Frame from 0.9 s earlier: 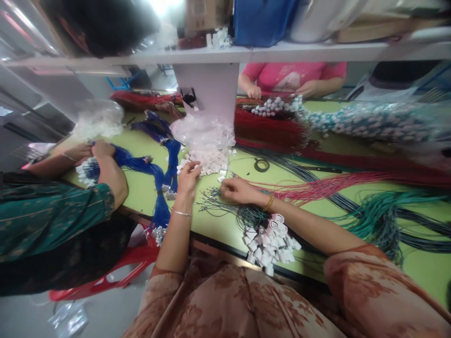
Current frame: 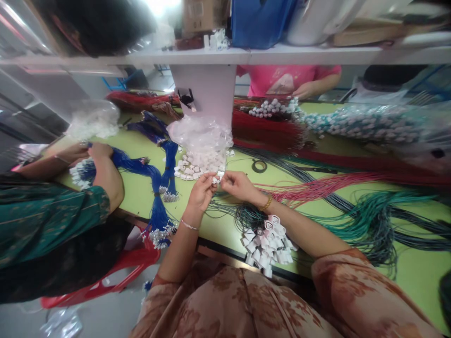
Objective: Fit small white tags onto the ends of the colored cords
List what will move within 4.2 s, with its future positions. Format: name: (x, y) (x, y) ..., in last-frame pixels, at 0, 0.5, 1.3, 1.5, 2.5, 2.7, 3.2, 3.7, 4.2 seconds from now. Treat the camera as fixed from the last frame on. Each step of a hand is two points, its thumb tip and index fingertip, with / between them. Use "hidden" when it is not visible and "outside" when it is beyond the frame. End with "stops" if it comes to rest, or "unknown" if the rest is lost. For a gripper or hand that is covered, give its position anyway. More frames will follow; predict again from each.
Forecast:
small white tag: (214, 180) (218, 184) (209, 186) (208, 185) (219, 183) (218, 184) (223, 190) (230, 182) (231, 182)
left hand: (215, 178)/(214, 175) (219, 182)/(217, 181) (209, 183)/(209, 181) (208, 181)/(208, 179) (218, 180)/(217, 182) (220, 181)/(217, 183) (225, 185)/(222, 186) (231, 178)/(230, 178) (231, 178)/(231, 178)
right hand: (222, 184)/(225, 187) (221, 185)/(226, 190) (222, 185)/(223, 187) (224, 178)/(223, 180) (223, 186)/(227, 188) (224, 186)/(227, 190) (239, 178)/(242, 179) (241, 174)/(241, 176) (241, 185)/(242, 186)

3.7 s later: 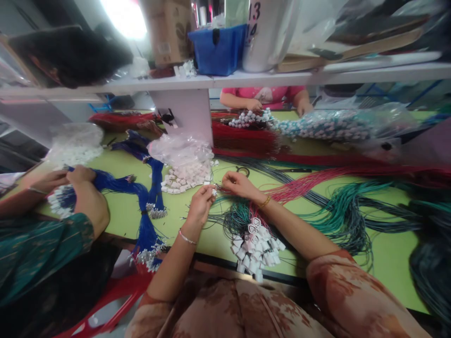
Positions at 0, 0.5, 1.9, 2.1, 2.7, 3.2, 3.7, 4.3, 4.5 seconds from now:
small white tag: hidden hidden hidden hidden (188, 186) (198, 189) (199, 193) (197, 201) (196, 196)
left hand: (214, 189)/(214, 189) (216, 189)/(216, 188) (225, 209)/(228, 199) (184, 189)/(186, 189) (187, 185)/(185, 181) (197, 190)/(196, 186) (201, 192)/(198, 190) (195, 200)/(196, 198) (195, 195)/(195, 192)
right hand: (225, 183)/(225, 186) (226, 194)/(226, 194) (212, 214)/(213, 215) (213, 214)/(214, 214) (198, 193)/(201, 194) (206, 190)/(211, 194) (206, 194)/(209, 198) (208, 209)/(209, 210) (209, 193)/(211, 195)

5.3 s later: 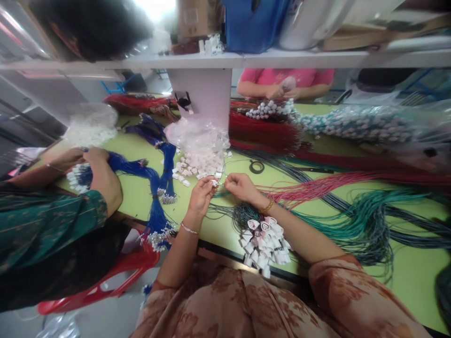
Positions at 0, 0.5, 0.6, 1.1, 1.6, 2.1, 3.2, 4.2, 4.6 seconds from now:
small white tag: (215, 183) (218, 184) (219, 185) (222, 188) (227, 183) (225, 184) hidden hidden hidden
left hand: (214, 182)/(213, 180) (219, 183)/(217, 181) (219, 183)/(217, 182) (222, 186)/(220, 184) (227, 181)/(226, 180) (224, 180)/(225, 180) (292, 258)/(300, 239) (193, 176)/(192, 174) (195, 174)/(193, 176)
right hand: (226, 184)/(228, 188) (225, 184)/(225, 188) (225, 185)/(225, 189) (242, 181)/(243, 182) (237, 172)/(236, 175) (233, 185)/(235, 186) (222, 210)/(226, 207) (216, 207)/(219, 209) (226, 202)/(226, 205)

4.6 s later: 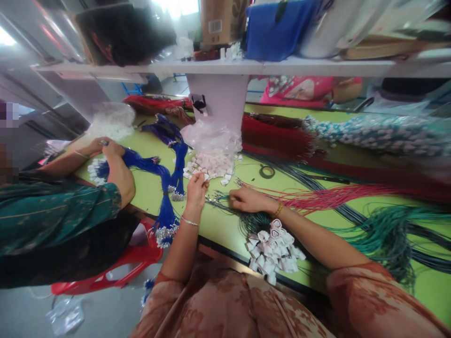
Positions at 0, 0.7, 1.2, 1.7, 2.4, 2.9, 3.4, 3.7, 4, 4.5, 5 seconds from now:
small white tag: (206, 177) (212, 184) (205, 179) (216, 184) (219, 187) (213, 185) (217, 184) (220, 185) stops
left hand: (206, 174)/(204, 176) (212, 181)/(212, 185) (203, 175)/(202, 176) (213, 179)/(215, 181) (218, 181)/(218, 184) (213, 180)/(213, 182) (215, 180)/(215, 181) (219, 181)/(217, 183) (221, 181)/(219, 184) (221, 181)/(222, 180) (221, 180)/(223, 180)
right hand: (234, 204)/(235, 207) (232, 196)/(232, 198) (218, 183)/(219, 186) (225, 188)/(226, 189) (225, 185)/(226, 190) (225, 183)/(226, 186) (227, 186)/(229, 190) (226, 187)/(230, 192) (227, 188)/(229, 191) (231, 188)/(233, 190) (231, 189)/(233, 191)

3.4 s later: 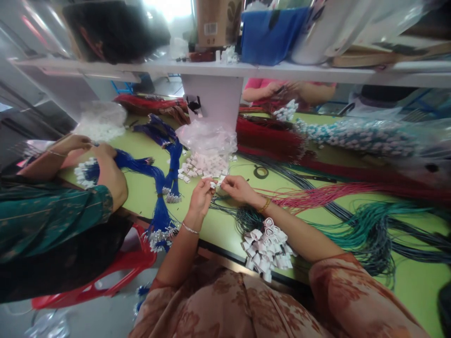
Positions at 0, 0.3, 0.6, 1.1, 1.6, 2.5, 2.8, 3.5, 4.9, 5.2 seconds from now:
small white tag: (213, 185) (216, 186) (218, 186) (217, 186) (218, 185) (223, 189) (222, 190) (237, 188) (240, 191) (251, 195)
left hand: (212, 181)/(211, 182) (215, 182)/(213, 184) (217, 182)/(215, 185) (217, 181)/(218, 181) (217, 181)/(219, 181) (224, 184)/(226, 183) (223, 184)/(224, 184) (239, 183)/(240, 183) (241, 185)/(242, 185) (256, 199)/(259, 192)
right hand: (223, 186)/(225, 191) (222, 188)/(226, 193) (223, 189)/(225, 192) (227, 188)/(229, 191) (227, 189)/(229, 191) (236, 180)/(237, 182) (239, 182)/(240, 184) (246, 186)/(247, 187) (244, 193)/(246, 195) (248, 186)/(248, 189)

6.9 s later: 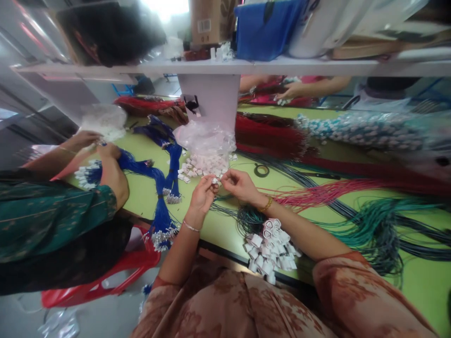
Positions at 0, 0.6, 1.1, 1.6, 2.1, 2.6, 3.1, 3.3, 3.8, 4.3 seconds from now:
small white tag: (215, 181) (222, 184) (218, 187) (216, 187) (216, 184) (222, 187) (225, 189) (229, 190) (236, 189) (233, 184)
left hand: (213, 178)/(212, 178) (223, 182)/(220, 182) (219, 184)/(218, 184) (217, 184)/(215, 183) (214, 181)/(214, 181) (222, 183)/(219, 184) (226, 186)/(222, 187) (231, 188)/(227, 188) (239, 187)/(235, 186) (234, 180)/(232, 182)
right hand: (222, 183)/(223, 183) (227, 189)/(229, 192) (235, 194)/(234, 194) (232, 184)/(232, 186) (226, 185)/(226, 187) (225, 187)/(229, 190) (233, 182)/(234, 187) (245, 182)/(246, 184) (244, 183)/(245, 184) (242, 181)/(242, 183)

